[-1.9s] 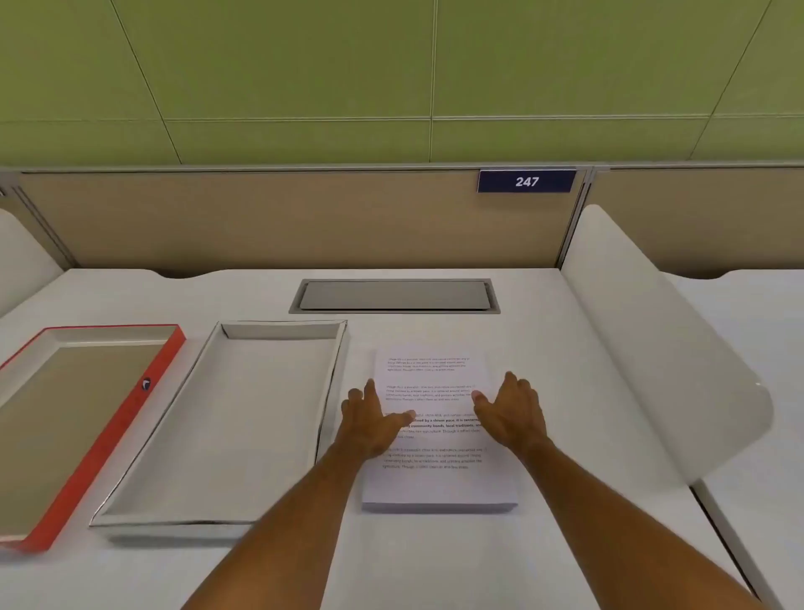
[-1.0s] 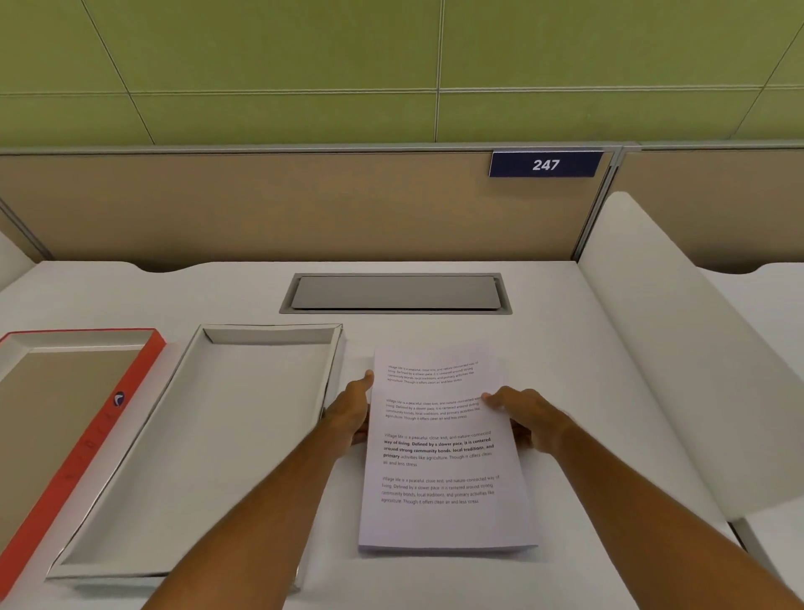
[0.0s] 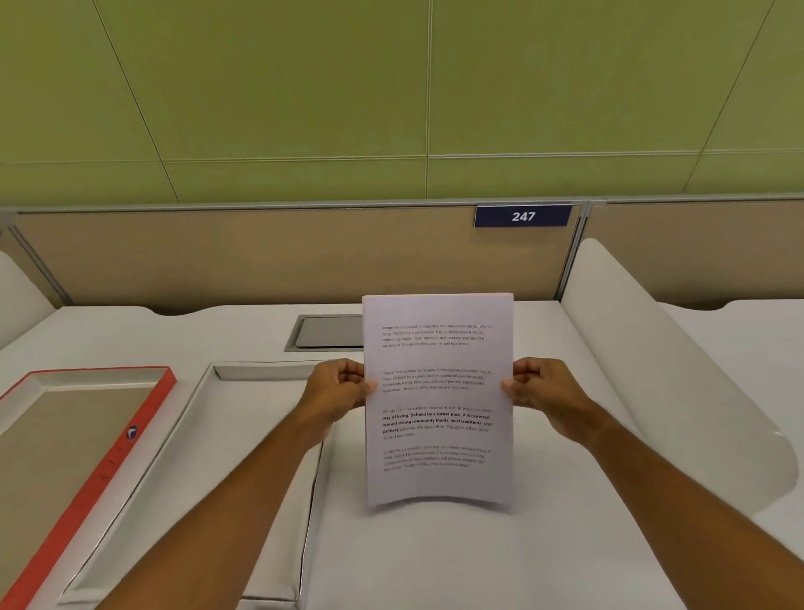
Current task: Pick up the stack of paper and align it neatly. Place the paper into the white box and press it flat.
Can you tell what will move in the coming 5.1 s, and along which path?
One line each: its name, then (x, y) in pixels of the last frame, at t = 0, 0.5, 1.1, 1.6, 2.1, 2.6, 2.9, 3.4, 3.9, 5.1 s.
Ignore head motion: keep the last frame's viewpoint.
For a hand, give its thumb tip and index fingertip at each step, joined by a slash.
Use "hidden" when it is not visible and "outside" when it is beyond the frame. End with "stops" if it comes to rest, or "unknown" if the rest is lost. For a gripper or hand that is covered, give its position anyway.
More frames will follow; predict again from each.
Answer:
stack of printed paper: (438, 400) (436, 398) (436, 398) (438, 400) (437, 400) (436, 401) (438, 403) (421, 403) (305, 414) (239, 459)
left hand: (372, 383)/(367, 379) (365, 365)/(357, 351) (366, 363)/(357, 351) (366, 364)/(362, 349) (366, 372)/(363, 355) (368, 386)/(363, 369) (369, 391)/(362, 379) (334, 378)/(332, 367) (224, 381)/(221, 378) (205, 423)/(188, 425)
right hand: (503, 382)/(500, 381) (506, 368)/(503, 357) (505, 368)/(505, 356) (505, 370)/(506, 358) (503, 381)/(505, 366) (499, 396)/(500, 379) (502, 398)/(503, 387) (490, 370)/(486, 365) (377, 363)/(378, 367) (299, 418)/(301, 419)

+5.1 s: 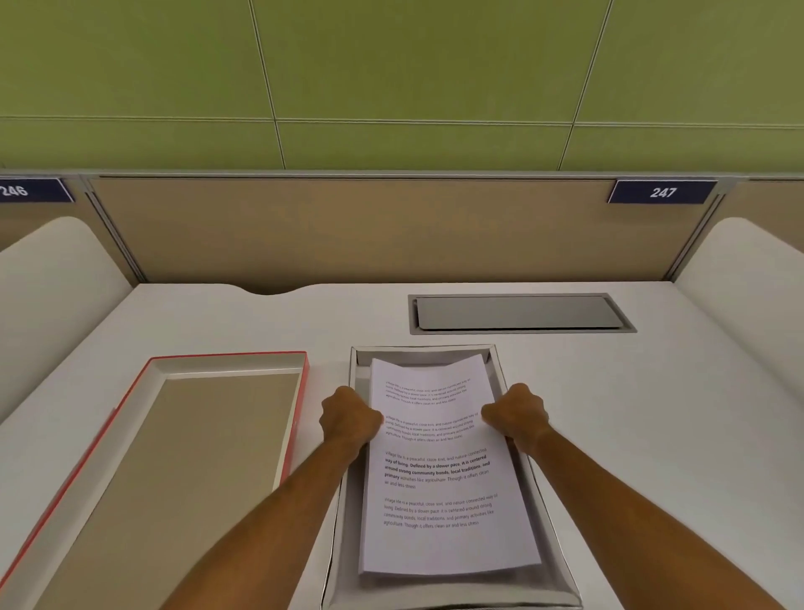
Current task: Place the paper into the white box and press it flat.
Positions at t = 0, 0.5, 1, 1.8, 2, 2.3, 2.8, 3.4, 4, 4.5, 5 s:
left hand: (381, 414)/(367, 417) (384, 389)/(366, 405) (372, 353)/(370, 392) (423, 543)/(369, 447) (413, 578)/(372, 459) (399, 573)/(374, 463) (405, 577)/(375, 468) (350, 394)/(366, 448) (404, 432)/(382, 430) (388, 485)/(339, 408) (352, 520)/(296, 439)
right hand: (486, 408)/(496, 410) (479, 410)/(487, 413) (498, 351)/(491, 391) (469, 539)/(483, 448) (486, 580)/(484, 460) (488, 569)/(485, 462) (489, 574)/(488, 462) (487, 405)/(477, 433) (458, 420)/(480, 420) (406, 501)/(444, 399) (372, 544)/(412, 422)

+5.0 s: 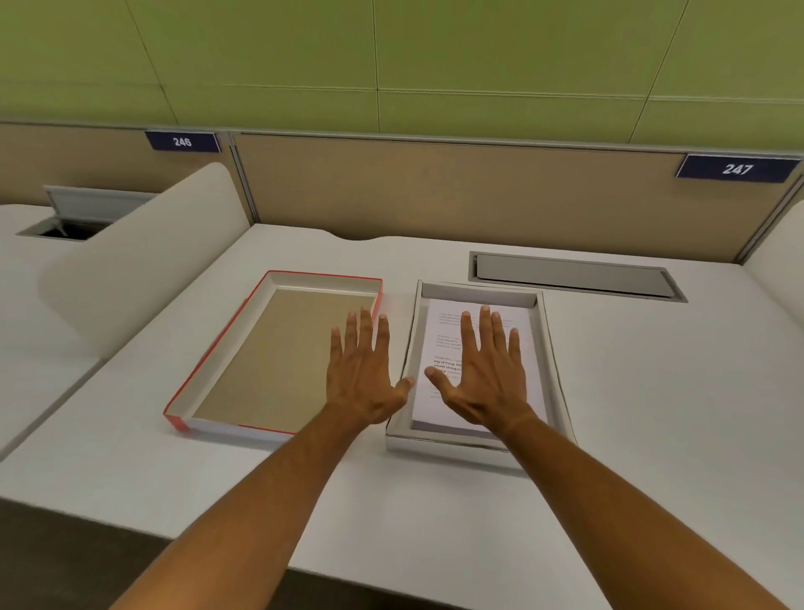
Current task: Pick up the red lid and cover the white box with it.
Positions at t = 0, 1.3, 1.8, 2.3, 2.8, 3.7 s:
red box lid: (286, 350) (305, 308) (341, 282) (435, 322) (489, 352) (481, 367)
left hand: (415, 370)/(382, 310) (313, 244)/(311, 247) (251, 215)/(264, 225) (348, 290)/(353, 306) (413, 331)/(405, 343) (412, 347)/(404, 357)
right hand: (432, 366)/(466, 311) (383, 313)/(408, 301) (410, 316)/(397, 322) (518, 320)/(507, 331) (573, 346)/(562, 352) (555, 355)/(556, 364)

